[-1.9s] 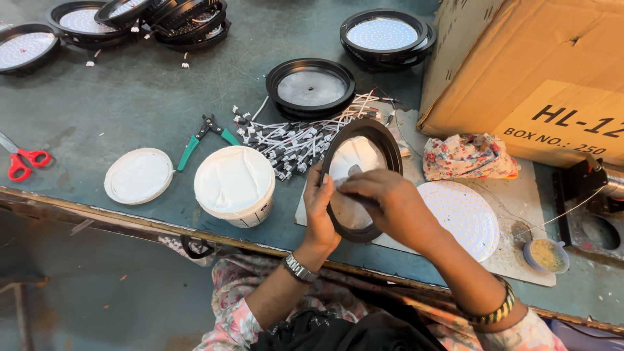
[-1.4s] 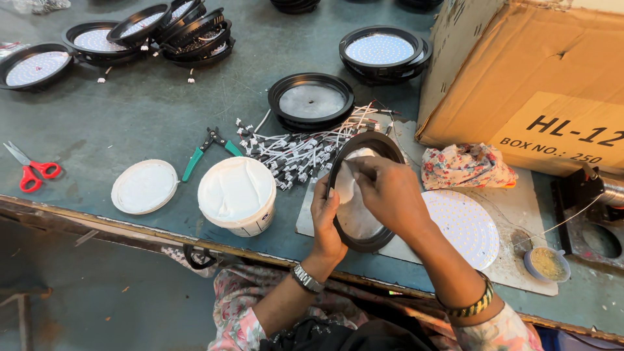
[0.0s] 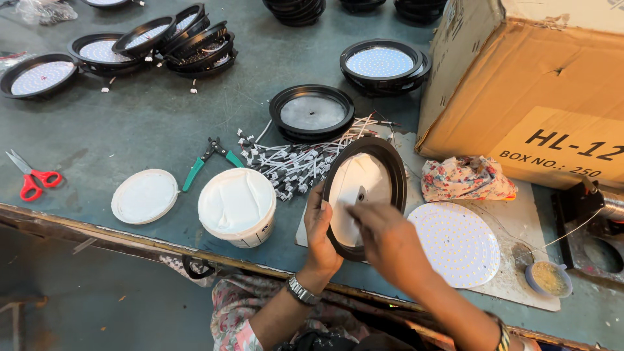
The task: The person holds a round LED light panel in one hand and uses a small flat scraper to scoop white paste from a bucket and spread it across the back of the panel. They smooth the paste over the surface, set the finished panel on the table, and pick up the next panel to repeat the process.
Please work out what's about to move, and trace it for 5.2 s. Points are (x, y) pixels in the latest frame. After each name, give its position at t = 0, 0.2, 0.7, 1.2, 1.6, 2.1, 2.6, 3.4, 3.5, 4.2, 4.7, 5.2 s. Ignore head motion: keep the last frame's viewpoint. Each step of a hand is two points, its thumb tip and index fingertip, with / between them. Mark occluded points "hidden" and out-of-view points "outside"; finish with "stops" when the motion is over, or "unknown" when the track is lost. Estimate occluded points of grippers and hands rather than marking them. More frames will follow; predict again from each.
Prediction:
round black lamp housing: (364, 197) (366, 198) (368, 198) (372, 203) (365, 222) (362, 228) (356, 208) (354, 195) (353, 194) (354, 195) (350, 191) (345, 194)
small flat metal scraper: (351, 211) (367, 205) (343, 200) (365, 246) (388, 252) (392, 204) (388, 234) (373, 198) (368, 218) (352, 236) (356, 218) (373, 161)
left hand: (326, 206)/(332, 181) (327, 207)/(333, 182) (326, 202)/(336, 180) (322, 188)/(340, 179) (321, 194)/(342, 184) (328, 218)/(340, 192) (317, 225)/(319, 186) (326, 229)/(315, 187) (325, 227)/(314, 187) (325, 227)/(317, 187) (331, 235)/(311, 191) (329, 235)/(311, 194)
right hand: (364, 224)/(352, 206) (372, 215)/(363, 201) (354, 218)/(341, 192) (395, 275)/(364, 255) (417, 267)/(390, 255) (416, 227)/(390, 211) (399, 251)/(383, 223) (381, 208)/(369, 186) (376, 236)/(362, 209) (360, 247)/(347, 220) (358, 232)/(355, 209) (380, 171)/(378, 158)

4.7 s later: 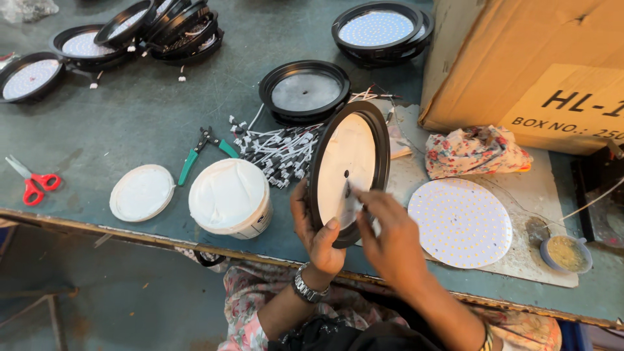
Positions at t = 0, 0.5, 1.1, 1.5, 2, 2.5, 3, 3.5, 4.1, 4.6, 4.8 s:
round black lamp housing: (349, 174) (342, 178) (348, 177) (349, 176) (352, 177) (352, 179) (357, 180) (367, 202) (369, 203) (361, 177) (363, 182)
small flat metal scraper: (357, 202) (372, 140) (346, 179) (360, 184) (328, 188) (377, 137) (340, 214) (396, 220) (403, 180) (365, 228) (391, 169)
left hand: (331, 221)/(310, 176) (330, 221)/(310, 179) (318, 221)/(313, 177) (310, 218)/(310, 174) (309, 216)/(312, 174) (308, 213)/(316, 171) (312, 207)/(322, 168) (306, 191)/(330, 168) (314, 206)/(326, 172) (321, 218)/(314, 171) (324, 217)/(318, 173)
right hand: (360, 215)/(355, 193) (380, 150)/(378, 137) (344, 182)/(332, 157) (359, 186)/(346, 168) (339, 205)/(325, 173) (380, 146)/(375, 128) (355, 231)/(332, 206) (421, 240)/(390, 221) (426, 207)/(401, 181) (370, 241)/(363, 217) (394, 186)/(380, 163)

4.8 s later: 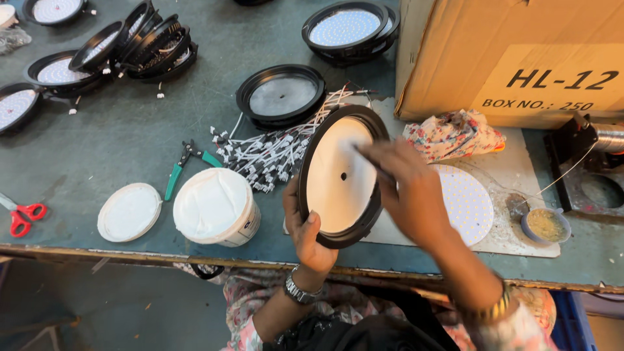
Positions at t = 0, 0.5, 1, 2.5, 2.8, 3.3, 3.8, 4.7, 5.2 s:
round black lamp housing: (344, 176) (336, 182) (345, 183) (345, 183) (345, 183) (345, 183) (349, 185) (349, 10) hidden
small flat metal scraper: (372, 161) (395, 195) (545, 221) outside outside (560, 229) (533, 232) (495, 229) (501, 219)
white round LED board: (447, 206) (447, 206) (447, 206) (349, 179) (349, 187) (349, 187) (351, 188) (349, 10) hidden
round black lamp housing: (281, 95) (281, 95) (281, 95) (281, 95) (281, 95) (281, 95) (281, 95) (281, 95) (308, 117)
left hand: (312, 215)/(303, 173) (292, 185)/(296, 165) (384, 214)/(371, 180) (401, 214)/(379, 152) (410, 234)/(383, 176) (387, 259)/(375, 212) (372, 245)/(372, 213) (383, 16)/(369, 9) unknown
right hand: (378, 178)/(362, 157) (406, 209)/(395, 191) (534, 223)/(546, 202) outside outside (555, 231)/(559, 207) (529, 236)/(534, 216) (496, 238)/(502, 218) (497, 225)/(505, 207)

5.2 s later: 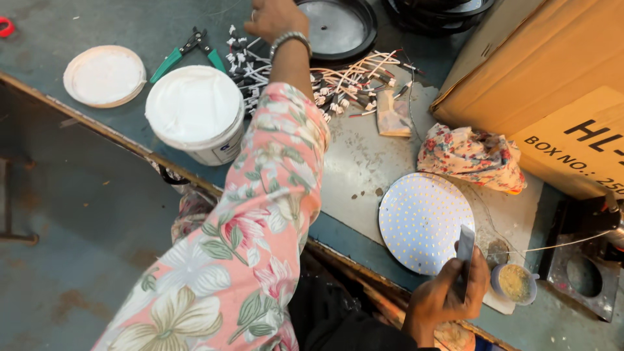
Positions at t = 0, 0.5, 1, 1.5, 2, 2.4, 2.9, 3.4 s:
small flat metal scraper: (464, 258) (474, 271) (499, 277) (316, 67) (238, 82) (227, 102) (239, 113) (271, 89)
round black lamp housing: (337, 65) (351, 101) (363, 133) (370, 171) (350, 166) (353, 168) (361, 171) (364, 176)
right hand: (458, 262)/(475, 250) (469, 280)/(491, 268) (496, 277)/(522, 270) (327, 80)/(322, 64) (245, 84)/(235, 79) (231, 104)/(221, 107) (239, 120)/(246, 111) (265, 92)/(269, 89)

